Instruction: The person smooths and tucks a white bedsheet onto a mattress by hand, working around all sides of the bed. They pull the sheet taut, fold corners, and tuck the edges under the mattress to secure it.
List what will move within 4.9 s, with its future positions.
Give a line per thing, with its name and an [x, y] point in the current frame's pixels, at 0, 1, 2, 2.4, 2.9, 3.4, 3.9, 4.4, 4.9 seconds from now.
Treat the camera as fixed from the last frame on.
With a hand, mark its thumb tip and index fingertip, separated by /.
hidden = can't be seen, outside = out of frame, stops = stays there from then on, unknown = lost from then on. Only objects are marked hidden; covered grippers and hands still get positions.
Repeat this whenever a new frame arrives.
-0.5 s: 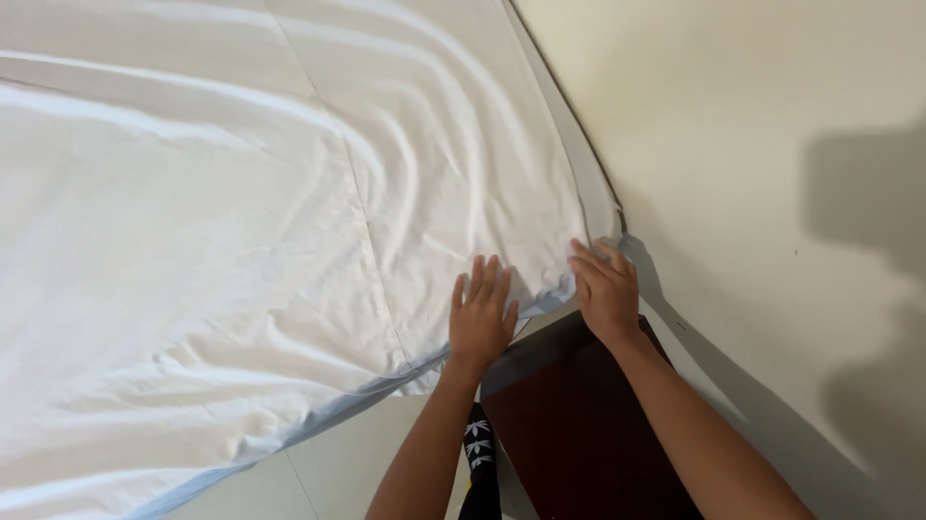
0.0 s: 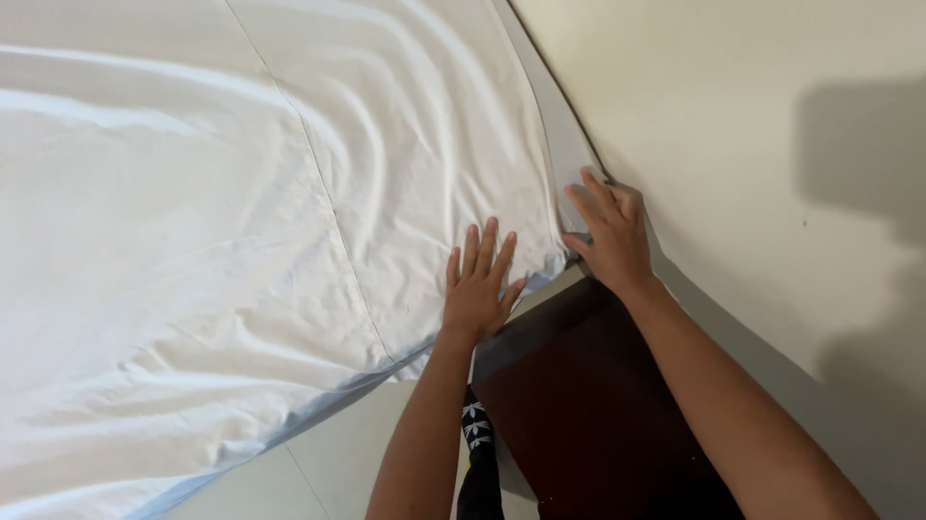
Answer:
white bedsheet: [253, 214] [238, 198] [260, 195] [275, 200] [252, 221] [252, 232] [251, 240] [247, 233] [229, 233]
left hand: [523, 281]/[512, 233] [542, 232]/[529, 205] [508, 230]/[494, 191] [472, 225]/[459, 190] [472, 237]/[457, 201] [463, 239]/[447, 201] [463, 237]/[446, 200] [473, 248]/[457, 210] [488, 291]/[472, 255]
right hand: [570, 238]/[573, 190] [564, 209]/[550, 200] [551, 230]/[542, 195] [522, 232]/[523, 190] [528, 221]/[529, 181] [521, 222]/[522, 182] [518, 215]/[519, 175] [529, 228]/[530, 188] [463, 206]/[458, 164]

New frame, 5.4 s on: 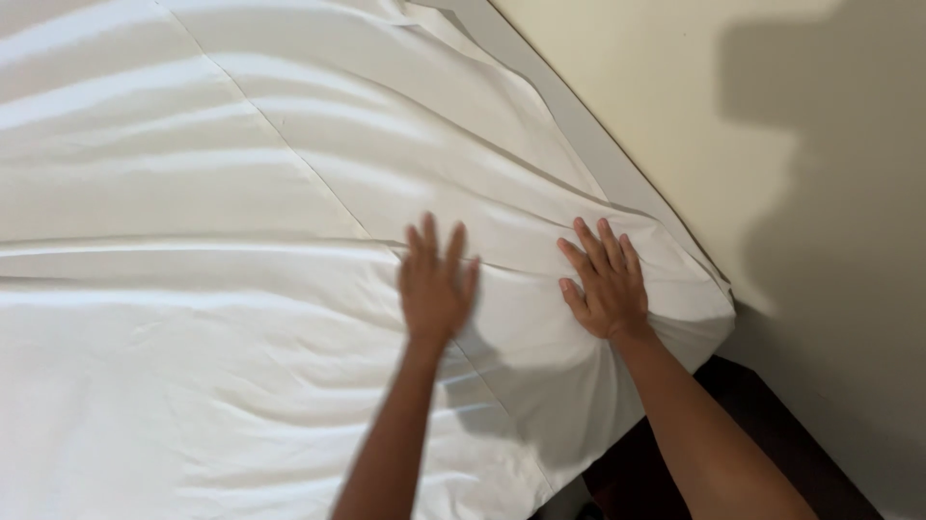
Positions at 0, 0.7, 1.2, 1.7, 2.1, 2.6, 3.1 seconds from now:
white bedsheet: [311, 274] [314, 250] [303, 241] [292, 232] [285, 228] [300, 231] [322, 261]
left hand: [476, 261]/[458, 223] [463, 240]/[448, 203] [471, 270]/[460, 232] [454, 242]/[443, 206] [457, 247]/[445, 213] stops
right hand: [564, 280]/[564, 240] [583, 294]/[584, 258] [561, 274]/[561, 240] [516, 193]/[514, 161] [536, 155]/[554, 118] [498, 198]/[511, 148] [515, 255]/[516, 213]

